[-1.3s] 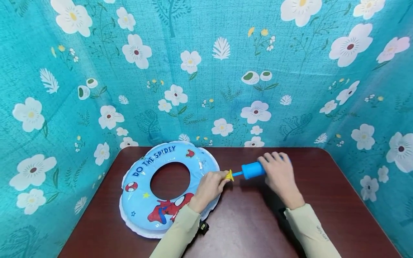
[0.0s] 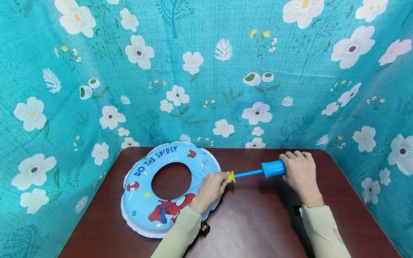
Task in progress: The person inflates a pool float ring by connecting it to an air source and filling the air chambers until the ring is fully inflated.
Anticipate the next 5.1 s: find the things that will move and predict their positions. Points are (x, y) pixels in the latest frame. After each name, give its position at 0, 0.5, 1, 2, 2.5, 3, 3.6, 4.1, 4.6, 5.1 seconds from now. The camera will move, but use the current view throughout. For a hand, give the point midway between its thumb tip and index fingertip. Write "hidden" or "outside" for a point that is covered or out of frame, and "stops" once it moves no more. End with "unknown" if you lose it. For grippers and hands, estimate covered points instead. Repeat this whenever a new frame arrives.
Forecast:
blue hand pump with yellow nozzle: (271, 169) (255, 173) (265, 169) (256, 172) (262, 169) (264, 169) (251, 174) (268, 170) (250, 175) (265, 170)
right hand: (286, 166) (265, 168) (279, 166) (269, 169) (273, 166) (277, 166) (260, 172) (281, 167) (258, 171) (278, 167)

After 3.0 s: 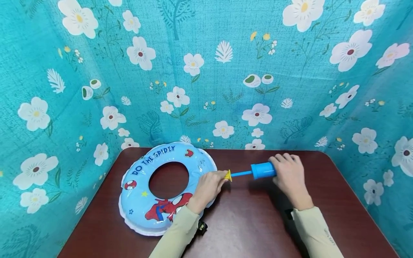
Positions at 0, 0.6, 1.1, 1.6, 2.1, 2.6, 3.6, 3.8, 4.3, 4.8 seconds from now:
blue hand pump with yellow nozzle: (263, 170) (250, 175) (267, 171) (249, 175) (264, 171) (249, 175) (250, 176) (255, 173) (256, 172) (249, 176)
right hand: (277, 167) (260, 173) (281, 168) (258, 172) (277, 169) (258, 172) (258, 171) (266, 170) (266, 169) (255, 175)

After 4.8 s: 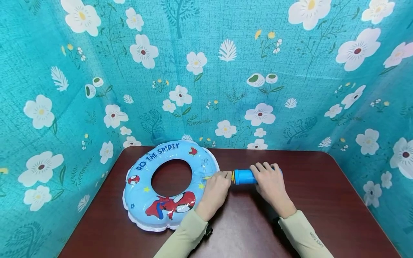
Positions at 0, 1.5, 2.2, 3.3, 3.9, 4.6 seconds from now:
blue hand pump with yellow nozzle: (251, 176) (268, 172) (263, 174) (270, 173) (253, 176) (257, 173)
right hand: (257, 175) (284, 169) (275, 171) (284, 171) (263, 175) (269, 170)

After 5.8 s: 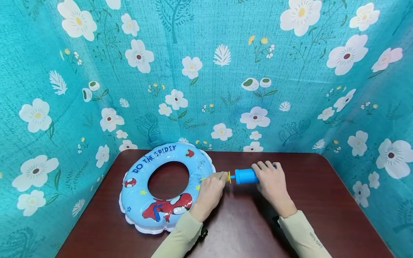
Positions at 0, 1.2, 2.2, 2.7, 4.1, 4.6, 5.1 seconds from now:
blue hand pump with yellow nozzle: (251, 176) (264, 172) (266, 173) (252, 176) (258, 173) (260, 173) (253, 175)
right hand: (261, 173) (278, 169) (281, 171) (264, 173) (269, 170) (273, 170) (264, 173)

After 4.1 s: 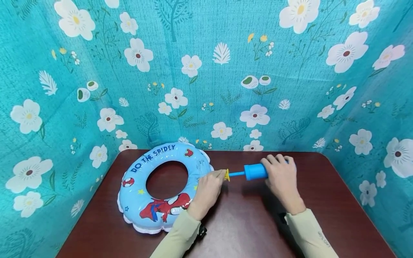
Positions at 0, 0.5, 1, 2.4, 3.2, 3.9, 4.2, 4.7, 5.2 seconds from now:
blue hand pump with yellow nozzle: (258, 171) (260, 171) (253, 174) (264, 171) (249, 175) (267, 170) (264, 171) (247, 177) (266, 174)
right hand: (269, 168) (274, 169) (264, 172) (279, 168) (257, 173) (284, 168) (280, 168) (258, 174) (282, 173)

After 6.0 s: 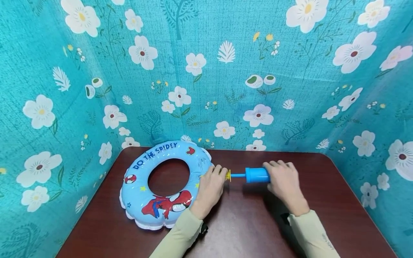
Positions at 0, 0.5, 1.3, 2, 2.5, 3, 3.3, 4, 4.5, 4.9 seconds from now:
blue hand pump with yellow nozzle: (259, 175) (259, 175) (271, 172) (253, 174) (271, 170) (252, 174) (267, 169) (250, 175) (267, 170) (251, 174)
right hand: (272, 173) (272, 174) (287, 172) (265, 172) (288, 168) (262, 172) (283, 167) (259, 173) (282, 167) (260, 172)

